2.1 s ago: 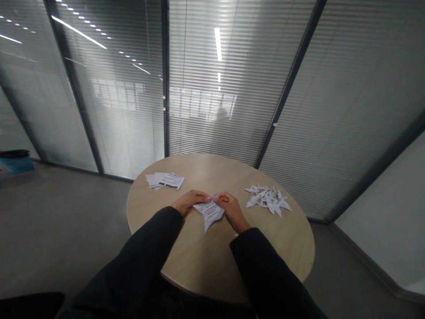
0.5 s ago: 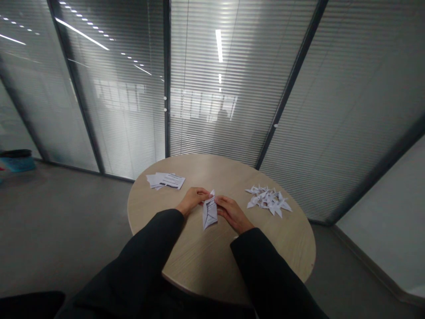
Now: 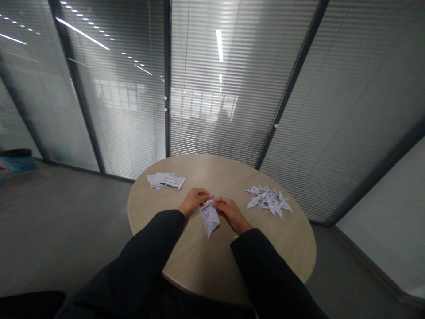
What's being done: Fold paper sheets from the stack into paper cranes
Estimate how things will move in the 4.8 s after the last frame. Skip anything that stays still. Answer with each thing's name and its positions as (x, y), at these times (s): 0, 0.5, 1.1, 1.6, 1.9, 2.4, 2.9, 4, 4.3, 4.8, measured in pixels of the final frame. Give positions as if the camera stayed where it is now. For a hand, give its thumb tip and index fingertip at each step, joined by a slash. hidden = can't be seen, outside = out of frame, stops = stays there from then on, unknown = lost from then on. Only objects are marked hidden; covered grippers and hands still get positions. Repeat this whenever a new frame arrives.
partly folded white printed paper: (210, 217) (211, 214) (210, 199) (214, 204) (212, 206) (213, 206) (215, 206) (214, 210) stops
left hand: (214, 196)/(212, 198) (212, 191)/(208, 194) (203, 183)/(200, 186) (211, 196)/(212, 196) (212, 199)/(214, 200) (208, 192)/(211, 200) (211, 196)/(214, 201) (214, 200)/(212, 203) (213, 198)/(211, 201) (213, 195)/(209, 199)
right hand: (211, 204)/(212, 204) (212, 203)/(212, 206) (215, 201)/(214, 193) (218, 195)/(216, 199) (215, 200)/(216, 193) (217, 198)/(217, 198) (217, 198)/(217, 198) (217, 199)/(217, 197) (216, 199)/(215, 198) (214, 199)/(209, 201)

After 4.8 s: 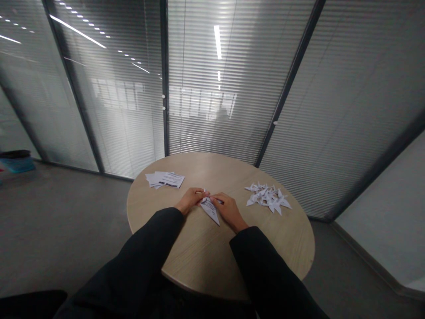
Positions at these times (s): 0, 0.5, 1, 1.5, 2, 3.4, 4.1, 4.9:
partly folded white printed paper: (210, 208) (209, 210) (211, 220) (211, 213) (207, 202) (213, 189) stops
left hand: (211, 194)/(208, 198) (213, 195)/(207, 202) (218, 205)/(217, 210) (216, 198)/(214, 199) (208, 190)/(206, 187) (209, 192)/(209, 184) (206, 187)/(205, 179) (207, 187)/(205, 175)
right hand: (212, 198)/(208, 199) (218, 192)/(212, 195) (214, 198)/(213, 199) (216, 195)/(214, 195) (217, 195)/(212, 192) (220, 193)/(220, 184) (219, 197)/(219, 183) (220, 192)/(220, 188)

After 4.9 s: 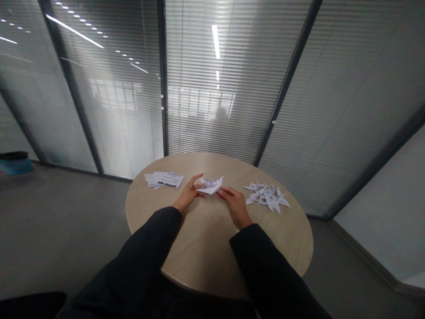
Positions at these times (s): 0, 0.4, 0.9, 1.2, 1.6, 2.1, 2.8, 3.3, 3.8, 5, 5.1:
left hand: (206, 187)/(204, 175) (208, 189)/(208, 179) (208, 186)/(208, 185) (208, 187)/(207, 186) (208, 186)/(206, 185) (208, 187)/(206, 188) (211, 189)/(208, 190) (211, 190)/(208, 191) (208, 185)/(210, 186) (205, 184)/(207, 180) (209, 189)/(210, 184)

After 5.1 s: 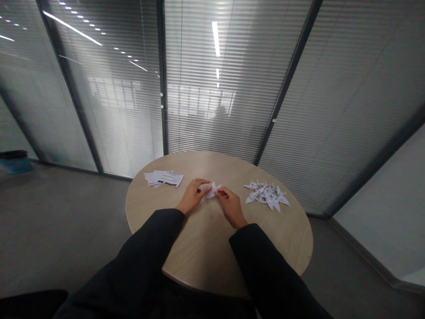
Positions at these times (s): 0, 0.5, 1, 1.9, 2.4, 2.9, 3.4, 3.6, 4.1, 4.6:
left hand: (209, 188)/(210, 183) (211, 190)/(212, 190) (210, 189)/(210, 183) (206, 184)/(204, 176) (208, 189)/(206, 177) (206, 188)/(203, 174) (206, 189)/(206, 174) (206, 190)/(209, 176) (210, 190)/(212, 179) (213, 191)/(215, 182)
right hand: (216, 192)/(215, 192) (214, 193)/(212, 194) (213, 194)/(213, 189) (219, 189)/(220, 181) (219, 188)/(217, 188) (219, 189)/(217, 189) (218, 189)/(216, 190) (217, 190)/(216, 191) stops

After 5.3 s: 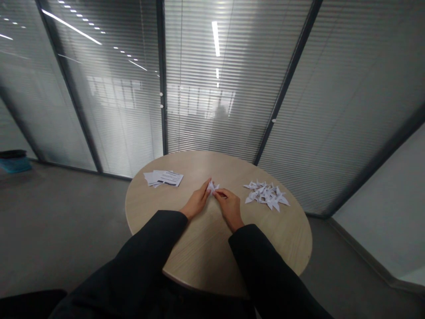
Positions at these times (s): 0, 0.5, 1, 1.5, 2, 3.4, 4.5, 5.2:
left hand: (211, 191)/(212, 178) (210, 191)/(212, 183) (207, 185)/(208, 184) (209, 188)/(200, 171) (212, 189)/(213, 185) (212, 187)/(215, 182) (210, 187)/(215, 184) (208, 185)/(211, 186)
right hand: (214, 192)/(213, 191) (214, 193)/(211, 191) (221, 189)/(223, 183) (222, 188)/(222, 187) (219, 189)/(218, 188) (214, 191)/(211, 191) (214, 190)/(211, 192) (210, 194)/(207, 194)

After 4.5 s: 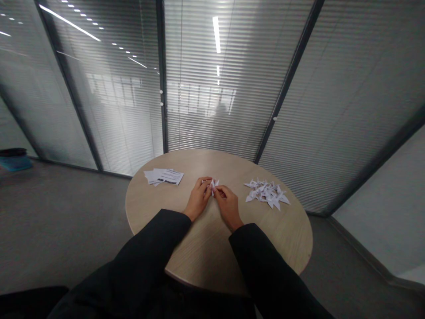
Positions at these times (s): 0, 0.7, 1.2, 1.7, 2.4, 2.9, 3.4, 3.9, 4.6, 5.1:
partly folded white printed paper: (214, 185) (213, 187) (209, 189) (216, 184) (214, 187) (214, 193) (212, 198) (212, 198) (212, 201) (211, 202)
left hand: (211, 186)/(216, 182) (209, 183)/(212, 185) (203, 178)/(204, 173) (211, 186)/(209, 174) (213, 188)/(211, 181) (214, 188)/(213, 190) (214, 187)/(211, 194) stops
right hand: (215, 189)/(211, 190) (211, 192)/(208, 193) (214, 191)/(213, 187) (224, 186)/(226, 181) (217, 189)/(218, 186) (216, 188)/(215, 193) (215, 190)/(215, 198) stops

